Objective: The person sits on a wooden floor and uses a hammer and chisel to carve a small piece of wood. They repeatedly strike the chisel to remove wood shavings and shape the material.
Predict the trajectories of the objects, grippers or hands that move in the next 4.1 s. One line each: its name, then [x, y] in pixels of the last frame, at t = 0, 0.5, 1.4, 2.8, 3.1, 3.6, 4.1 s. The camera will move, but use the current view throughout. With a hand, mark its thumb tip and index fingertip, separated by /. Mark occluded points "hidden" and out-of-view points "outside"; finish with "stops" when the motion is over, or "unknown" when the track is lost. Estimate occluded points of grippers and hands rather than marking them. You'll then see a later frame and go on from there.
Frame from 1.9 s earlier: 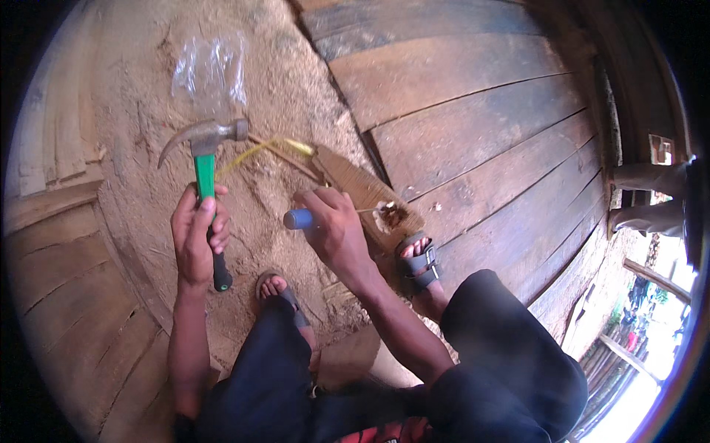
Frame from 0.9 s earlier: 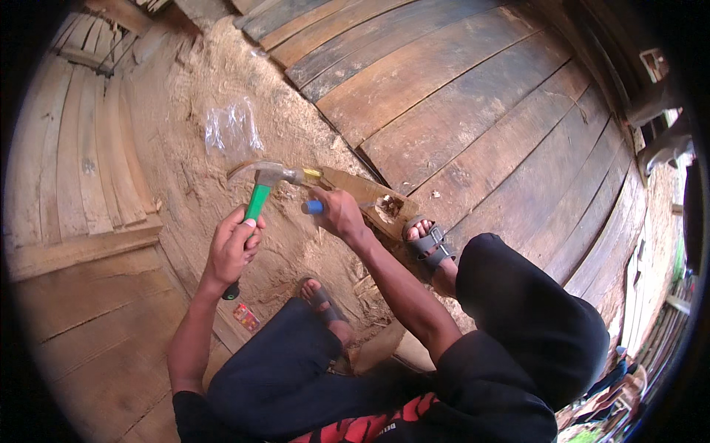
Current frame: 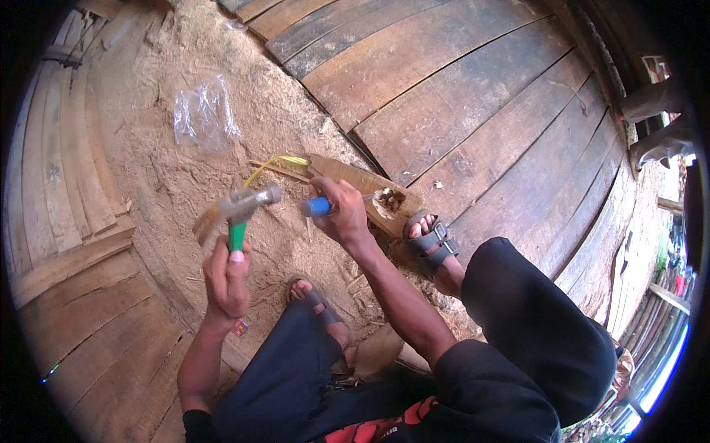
green-handled claw hammer: [236, 241] [248, 248] [257, 235] [215, 238] [229, 229] [247, 219] [244, 211]
blue-handled chisel: [324, 206] [318, 205] [312, 197] [309, 200] [302, 192] [297, 185] [298, 183]
left hand: [241, 250]/[250, 252] [251, 258]/[258, 261] [249, 246]/[256, 254] [237, 245]/[247, 257] [246, 236]/[250, 245] [228, 225]/[240, 236] [238, 219]/[248, 232]
right hand: [312, 199]/[313, 187] [307, 200]/[309, 189] [307, 199]/[307, 187] [301, 194]/[302, 184] [299, 191]/[300, 181] [297, 184]/[297, 177] [299, 185]/[300, 178]

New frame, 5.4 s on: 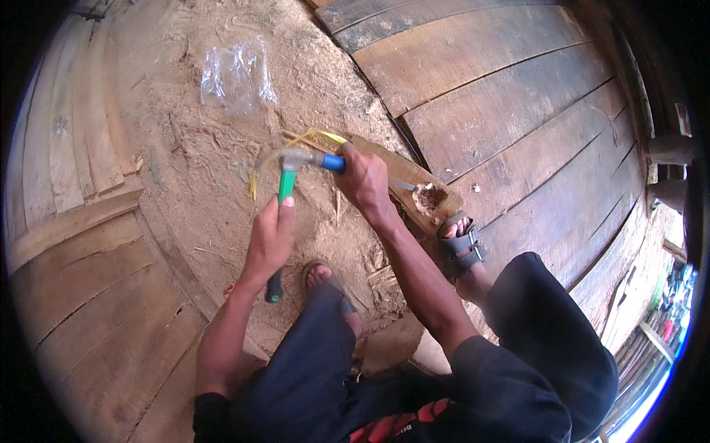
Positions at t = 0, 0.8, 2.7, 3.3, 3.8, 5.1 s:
green-handled claw hammer: [285, 192] [221, 193] [234, 211] [297, 205] [231, 205] [282, 218]
blue-handled chisel: [338, 164] [351, 174] [351, 170] [357, 177] [361, 192] [349, 185]
left hand: [259, 192]/[267, 210] [217, 195]/[239, 209] [266, 217]/[281, 233] [275, 218]/[285, 234] [230, 212]/[248, 229] [276, 227]/[285, 244]
right hand: [339, 164]/[344, 159] [344, 173]/[344, 158] [345, 172]/[348, 160] [352, 177]/[354, 167] [351, 184]/[353, 177] [341, 186]/[341, 173]

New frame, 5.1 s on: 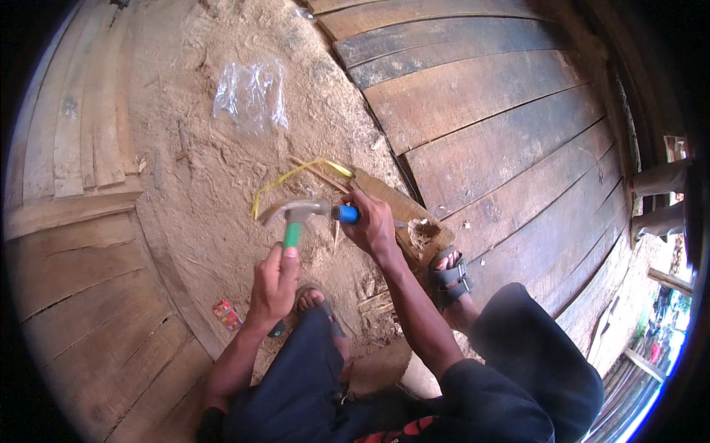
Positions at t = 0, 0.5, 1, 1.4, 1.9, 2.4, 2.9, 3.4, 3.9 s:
green-handled claw hammer: [291, 240] [310, 252] [288, 235] [259, 217] [249, 222] [258, 230] [273, 225] [261, 209] [270, 211]
blue-handled chisel: [352, 215] [349, 209] [347, 205] [344, 206] [335, 207] [343, 209] [354, 205] stops
left hand: [285, 248]/[289, 265] [300, 258]/[298, 270] [273, 244]/[278, 257] [266, 227]/[275, 244] [271, 232]/[280, 251] [273, 237]/[283, 255] [285, 237]/[293, 254] [277, 224]/[286, 240] [278, 222]/[291, 237]

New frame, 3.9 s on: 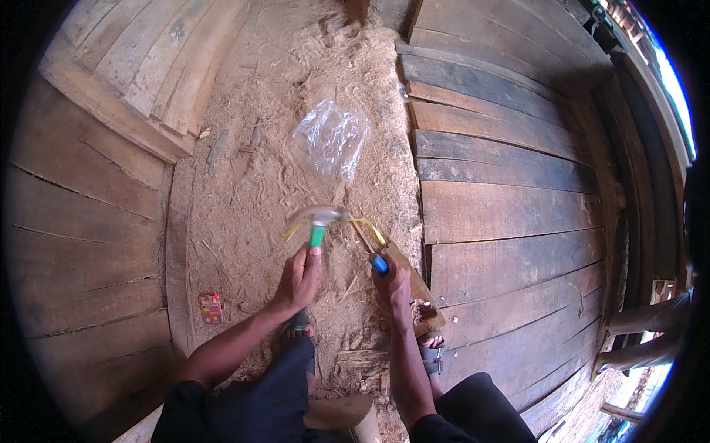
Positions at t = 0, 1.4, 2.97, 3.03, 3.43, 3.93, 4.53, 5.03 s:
green-handled claw hammer: [316, 241] [323, 253] [322, 255] [324, 253] [328, 249] [374, 215] [384, 251] [378, 240]
blue-handled chisel: [382, 267] [389, 277] [417, 267] [424, 264] [432, 250] [441, 251] [436, 256] [435, 257]
left hand: [321, 254]/[322, 270] [306, 283]/[313, 291] [310, 289]/[299, 300] [310, 281]/[299, 294] [312, 276]/[307, 283] [353, 239]/[352, 230] [361, 266]/[357, 254] [359, 264]/[356, 256]
right hand: [375, 266]/[378, 259] [381, 267]/[386, 262] [404, 275]/[405, 270] [413, 273]/[412, 268] [420, 258]/[422, 257] [430, 255]/[429, 256] [423, 261]/[426, 259] [421, 264]/[424, 263]

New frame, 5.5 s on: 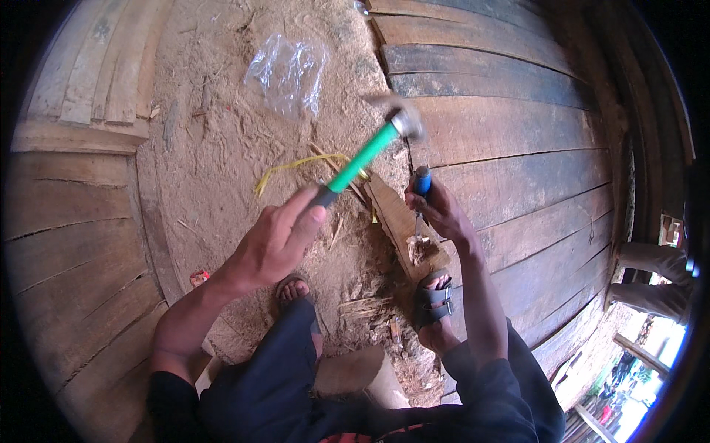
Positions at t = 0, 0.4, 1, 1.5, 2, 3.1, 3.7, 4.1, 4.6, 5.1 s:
green-handled claw hammer: [346, 176] [362, 200] [367, 198] [354, 203] [351, 190] [355, 194] [355, 185] [360, 181] [365, 185] [357, 173]
left hand: [326, 211]/[325, 204] [335, 225]/[335, 211] [347, 223]/[341, 207] [335, 239]/[337, 221] [332, 224]/[334, 211] [329, 231]/[332, 214] [328, 226]/[330, 207] [337, 215]/[332, 202] [340, 214]/[337, 197] [332, 201]/[336, 185]

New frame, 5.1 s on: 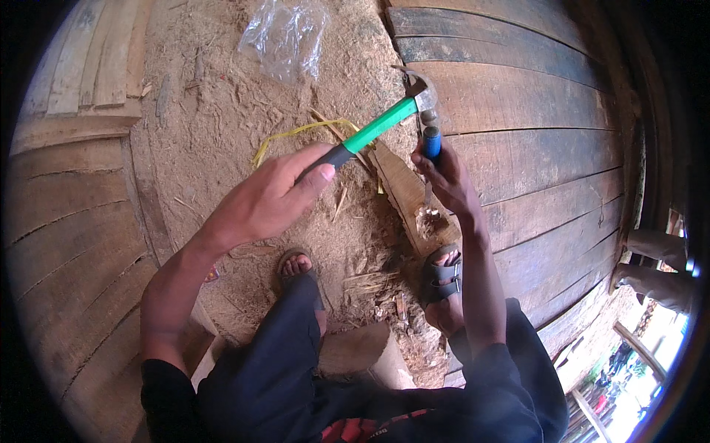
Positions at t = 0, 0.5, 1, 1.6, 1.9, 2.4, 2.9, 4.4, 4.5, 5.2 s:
green-handled claw hammer: [362, 138] [369, 149] [357, 121] [357, 129] [360, 130] [356, 133] [351, 117] [346, 108] [335, 94] [320, 97]
left hand: [334, 170]/[338, 152] [338, 175]/[343, 160] [331, 146]/[340, 139] [324, 147]/[333, 137] [329, 156]/[341, 139] [325, 154]/[332, 146] [325, 143]/[337, 129] [316, 142]/[310, 171] [306, 134]/[305, 166] [292, 138]/[299, 171]
right hand: [414, 155]/[419, 152] [411, 158]/[416, 155] [411, 156]/[414, 152] [408, 158]/[413, 155] [411, 156]/[415, 155] [408, 155]/[412, 155] [405, 149]/[410, 149] [409, 165]/[416, 167] [409, 165]/[416, 167] [417, 169]/[419, 166]

